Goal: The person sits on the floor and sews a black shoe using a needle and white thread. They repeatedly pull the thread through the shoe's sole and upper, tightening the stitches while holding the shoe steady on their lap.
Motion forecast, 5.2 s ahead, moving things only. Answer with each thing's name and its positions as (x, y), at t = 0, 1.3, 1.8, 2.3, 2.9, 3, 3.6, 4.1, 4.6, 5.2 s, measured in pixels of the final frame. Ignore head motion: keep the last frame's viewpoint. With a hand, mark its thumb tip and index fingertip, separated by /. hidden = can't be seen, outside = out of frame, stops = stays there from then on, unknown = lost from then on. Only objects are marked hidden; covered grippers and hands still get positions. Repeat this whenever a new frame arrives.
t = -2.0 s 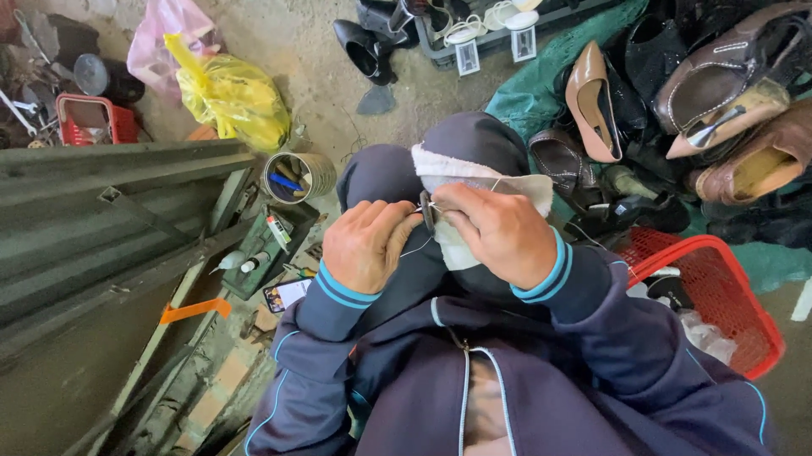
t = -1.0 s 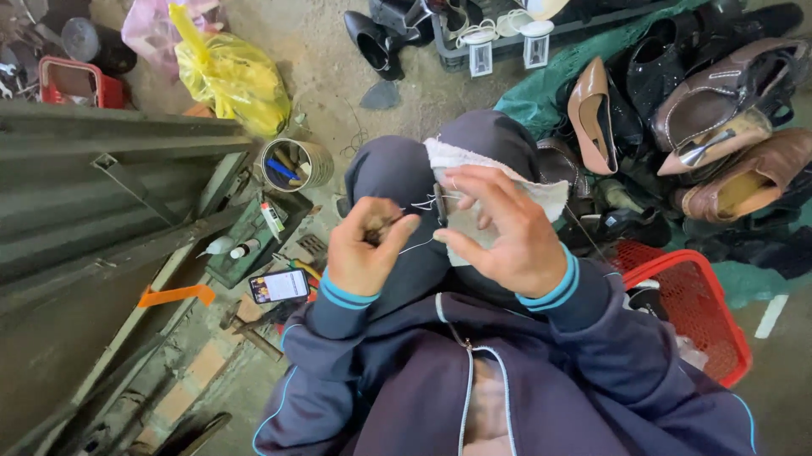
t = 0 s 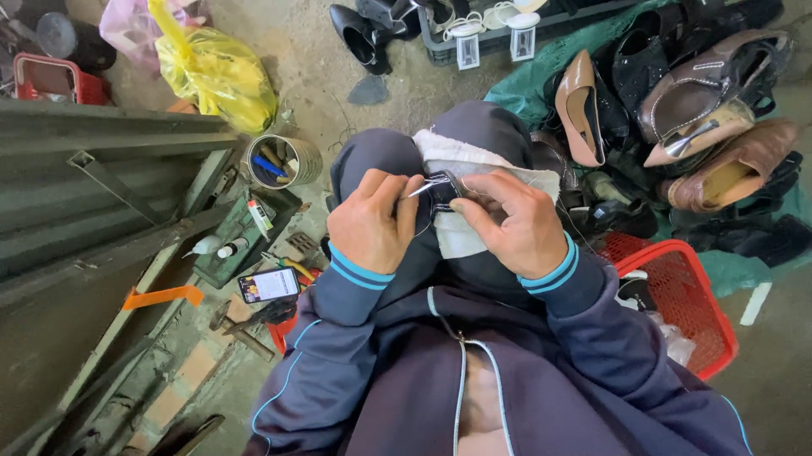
black shoe piece with white stitching: (441, 200) (480, 192) (429, 185) (420, 185) (419, 190) (421, 189) (417, 188) (429, 188) (437, 193) (452, 192)
sewing awl needle: (416, 190) (462, 204) (243, 279) (229, 264) (206, 240) (230, 223) hidden hidden hidden hidden
white thread: (431, 182) (473, 186) (318, 233) (328, 228) (379, 217) (379, 217) (379, 217) (403, 193) (495, 172) (367, 240)
left hand: (414, 182)/(411, 186) (460, 177)/(463, 175) (229, 283)/(249, 303) (234, 351)/(236, 376) (252, 199)/(236, 157) (279, 188)/(272, 149) (604, 394)/(635, 380) (397, 207)/(387, 174) (428, 214)/(436, 194) (473, 219)/(481, 191)
right hand: (460, 197)/(459, 184) (495, 199)/(497, 184) (416, 202)/(431, 188) (407, 203)/(428, 189) (406, 207)/(429, 183) (408, 206)/(429, 185) (404, 204)/(424, 181) (426, 198)/(435, 180) (535, 172)/(534, 178) (527, 177)/(528, 151)

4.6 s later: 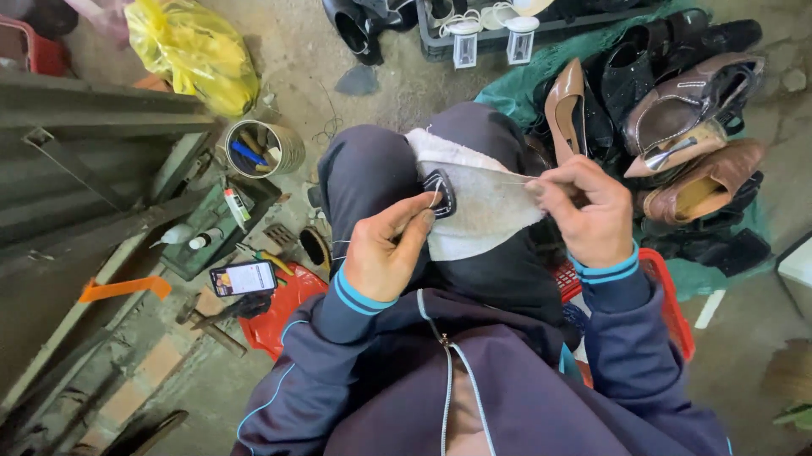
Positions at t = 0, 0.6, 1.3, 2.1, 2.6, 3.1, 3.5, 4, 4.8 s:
black shoe piece with white stitching: (438, 195) (453, 196) (456, 194) (477, 217) (483, 206) (485, 206) (451, 208) (447, 204) (436, 246)
sewing awl needle: hidden hidden hidden hidden (476, 204) (480, 203) (445, 177) (449, 165) (421, 205)
white thread: (495, 176) (362, 242) (362, 240) (423, 197) (384, 204) (383, 206) (387, 229) (391, 256) (391, 256)
left hand: (427, 216)/(436, 196) (473, 223)/(483, 196) (479, 217)/(489, 192) (408, 223)/(414, 187) (469, 214)/(492, 194) (470, 213)/(495, 190) (415, 198)/(447, 177) (411, 178)/(453, 166) (410, 216)/(434, 191)
right hand: (536, 179)/(534, 185) (531, 185)/(534, 159) (495, 220)/(508, 180) (546, 189)/(542, 209) (521, 186)/(523, 190) (522, 185)/(523, 189) (474, 171)/(476, 168) (464, 172)/(467, 167) (445, 213)/(456, 204)

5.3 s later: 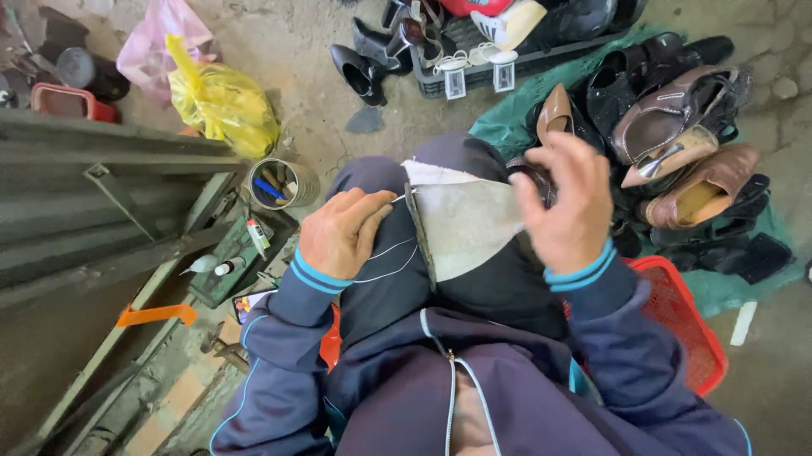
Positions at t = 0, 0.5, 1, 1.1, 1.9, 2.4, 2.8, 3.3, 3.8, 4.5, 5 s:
black shoe piece with white stitching: (420, 236) (414, 221) (417, 219) (418, 219) (419, 224) (418, 218) (417, 205) (419, 205) (416, 207) (441, 215) (442, 213)
sewing awl needle: (396, 199) (393, 190) (402, 186) (403, 186) (340, 217) (370, 202) (402, 200) (390, 213) (409, 193) (445, 198) hidden
white thread: (396, 263) (391, 267) (399, 261) (400, 264) (373, 219) (397, 194) (396, 193) (408, 209) (466, 182) (449, 195) (443, 196)
left hand: (384, 205)/(391, 200) (382, 194)/(389, 191) (395, 190)/(397, 190) (395, 191)/(399, 190) (372, 216)/(325, 240) (380, 208)/(360, 232) (393, 203)/(396, 192) (398, 218)/(381, 252) (409, 189)/(401, 178) (431, 192)/(432, 180) (426, 204)/(425, 207)
right hand: (516, 175)/(524, 165) (427, 170)/(428, 173) (445, 188)/(432, 184) (432, 183)/(419, 175) (433, 193)/(406, 182) (488, 164)/(477, 146) (412, 197)/(407, 160) (429, 200)/(419, 171) (500, 177)/(494, 165) (456, 192)/(452, 184) (457, 196)/(457, 191)

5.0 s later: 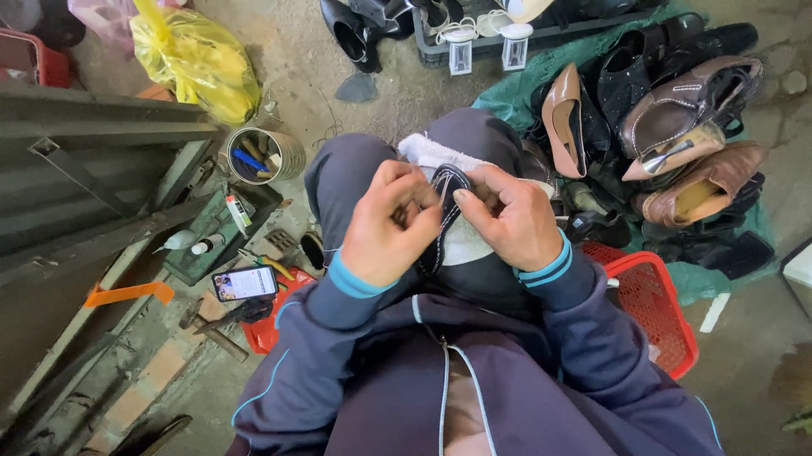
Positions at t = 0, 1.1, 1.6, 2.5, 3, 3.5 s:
black shoe piece with white stitching: (443, 209) (439, 209) (446, 204) (464, 196) (460, 206) (462, 205)
sewing awl needle: hidden (433, 229) (430, 232) (461, 216) (454, 197) (454, 198)
white thread: (441, 185) (432, 185) (505, 177) (469, 203) (442, 192) (443, 192)
left hand: (430, 207)/(429, 210) (426, 211)/(412, 185) (435, 208)/(442, 195) (448, 213)/(457, 188) (439, 216)/(462, 194) (435, 215)/(460, 186)
right hand: (462, 196)/(461, 189) (455, 195)/(460, 188) (592, 159)/(582, 190) (476, 201)/(480, 203) (487, 188)/(491, 199) (483, 188)/(506, 205)

